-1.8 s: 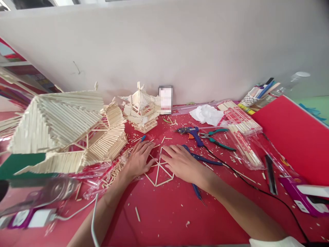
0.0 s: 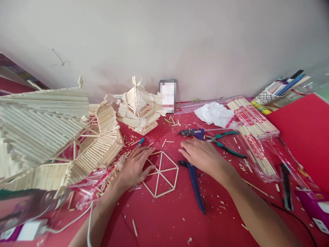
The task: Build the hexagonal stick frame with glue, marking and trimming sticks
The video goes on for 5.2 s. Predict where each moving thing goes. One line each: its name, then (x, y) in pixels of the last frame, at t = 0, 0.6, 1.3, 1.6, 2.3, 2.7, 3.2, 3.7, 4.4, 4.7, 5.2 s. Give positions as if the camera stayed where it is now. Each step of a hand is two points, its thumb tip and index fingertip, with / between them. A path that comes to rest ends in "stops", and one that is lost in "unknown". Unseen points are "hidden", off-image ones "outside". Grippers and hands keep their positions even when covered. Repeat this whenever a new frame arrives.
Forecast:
blue hot glue gun: (199, 133) (199, 133) (198, 133) (202, 126) (193, 142) (192, 145) (191, 147) (190, 152) (189, 153) (190, 153) (192, 152)
left hand: (154, 165)/(155, 150) (155, 166)/(158, 153) (157, 169)/(161, 157) (158, 170)/(162, 158) (158, 173)/(165, 162) (160, 178)/(165, 165) (161, 181)/(165, 165) stops
right hand: (181, 149)/(184, 150) (193, 159)/(193, 154) (196, 141)/(203, 142) (199, 137)/(199, 140) (183, 147)/(180, 147) (183, 148)/(183, 149) (181, 150)/(185, 151) (180, 155)/(185, 157) (180, 158)/(184, 158) (181, 157)/(184, 158) (182, 157)/(187, 158)

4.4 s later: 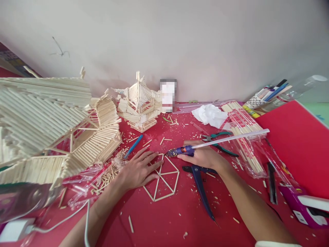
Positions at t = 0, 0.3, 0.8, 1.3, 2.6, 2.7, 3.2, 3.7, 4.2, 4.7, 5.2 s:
blue hot glue gun: (187, 150) (187, 150) (190, 149) (172, 158) (170, 156) (176, 152) (191, 134) (184, 133) stops
hexagonal stick frame: (159, 174) (159, 175) (159, 174) (159, 175) (159, 175) (159, 175) (159, 175) (159, 175) (159, 174) (163, 164) (163, 163)
left hand: (159, 176)/(163, 162) (159, 177)/(162, 163) (158, 177)/(162, 162) (141, 159)/(147, 156) (145, 164)/(147, 156) (145, 164)/(147, 156) (152, 166)/(154, 155) (151, 165)/(154, 155) (151, 164)/(155, 156) (143, 155)/(149, 149) (146, 166)/(148, 159)
right hand: (178, 155)/(182, 155) (179, 155)/(181, 155) (181, 154)/(185, 155) (162, 161)/(168, 164) (161, 160)/(166, 161) (166, 158)/(170, 162) (187, 145)/(193, 146) (186, 141)/(187, 136) (168, 160)/(172, 162) (173, 151)/(175, 152) (176, 176)/(176, 172)

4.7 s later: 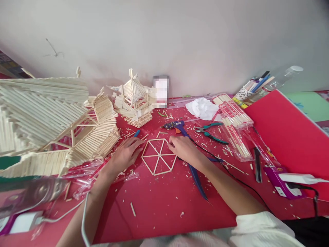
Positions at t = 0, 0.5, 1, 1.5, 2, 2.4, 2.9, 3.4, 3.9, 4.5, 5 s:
left hand: (141, 148)/(146, 142) (144, 158)/(146, 152) (143, 152)/(141, 147) (141, 149)/(141, 150) (141, 154)/(142, 152) (139, 157)/(142, 155) (129, 146)/(133, 144) (127, 146)/(133, 142) (137, 141)/(139, 141) (138, 140)/(139, 141) (147, 156)/(152, 154)
right hand: (168, 143)/(171, 145) (172, 165)/(172, 161) (173, 150)/(176, 149) (171, 145)/(175, 148) (167, 155)/(169, 153) (164, 174)/(161, 170) (175, 157)/(175, 155) (187, 154)/(183, 146) (187, 151)/(186, 145) (183, 147)/(182, 148) (159, 160)/(158, 161)

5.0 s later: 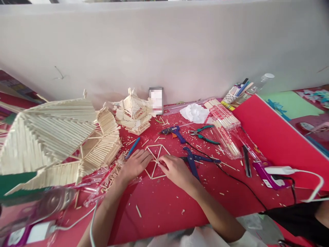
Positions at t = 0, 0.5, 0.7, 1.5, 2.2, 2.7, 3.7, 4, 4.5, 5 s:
right hand: (159, 164)/(158, 164) (160, 165)/(158, 166) (161, 165)/(159, 167) (161, 165)/(159, 167) (163, 163)/(159, 160) (162, 162)/(158, 159) (161, 161)/(159, 160) (161, 162)/(159, 160) (160, 161)/(158, 159) (171, 126)/(164, 117)

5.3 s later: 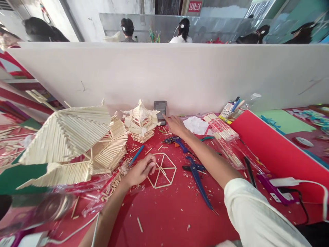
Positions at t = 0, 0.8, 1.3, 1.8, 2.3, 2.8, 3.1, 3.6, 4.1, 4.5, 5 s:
short wooden stick: (159, 167) (163, 170) (161, 169) (162, 168) (163, 168) (161, 168) (162, 168) (162, 168) (165, 169) (169, 158) (170, 158)
left hand: (155, 163)/(153, 167) (155, 167)/(157, 168) (156, 168)/(159, 169) (157, 166)/(158, 168) (140, 150)/(140, 155) (158, 167)/(159, 168) (158, 167)/(158, 169) (157, 167)/(158, 169) (147, 153)/(146, 157) (164, 157)/(165, 156) (164, 155)/(166, 156)
right hand: (170, 125)/(164, 114) (174, 120)/(171, 113) (164, 171)/(163, 171) (163, 170)/(163, 170) (164, 170)/(162, 170) (164, 170)/(163, 171) (165, 170)/(163, 171) (164, 170)/(164, 171) (166, 169)/(165, 172) (176, 163)/(173, 165) (176, 167)/(172, 168)

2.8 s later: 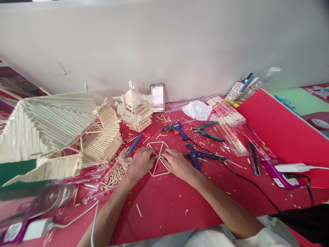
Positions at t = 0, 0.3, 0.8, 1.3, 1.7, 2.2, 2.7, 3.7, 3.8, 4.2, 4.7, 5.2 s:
short wooden stick: (159, 157) (160, 157) (160, 157) (162, 158) (167, 147) (168, 147) hidden hidden hidden hidden hidden hidden
left hand: (156, 156)/(157, 157) (156, 156)/(156, 158) (155, 156)/(156, 158) (143, 143)/(142, 146) (162, 145)/(164, 145) (162, 143)/(164, 144) (147, 141)/(148, 140) (155, 145)/(156, 147) (155, 146)/(156, 148) (156, 144)/(158, 147) stops
right hand: (162, 159)/(161, 160) (163, 158)/(161, 160) (162, 158)/(162, 160) (164, 158)/(163, 161) (174, 152)/(171, 154) (174, 155)/(170, 157) stops

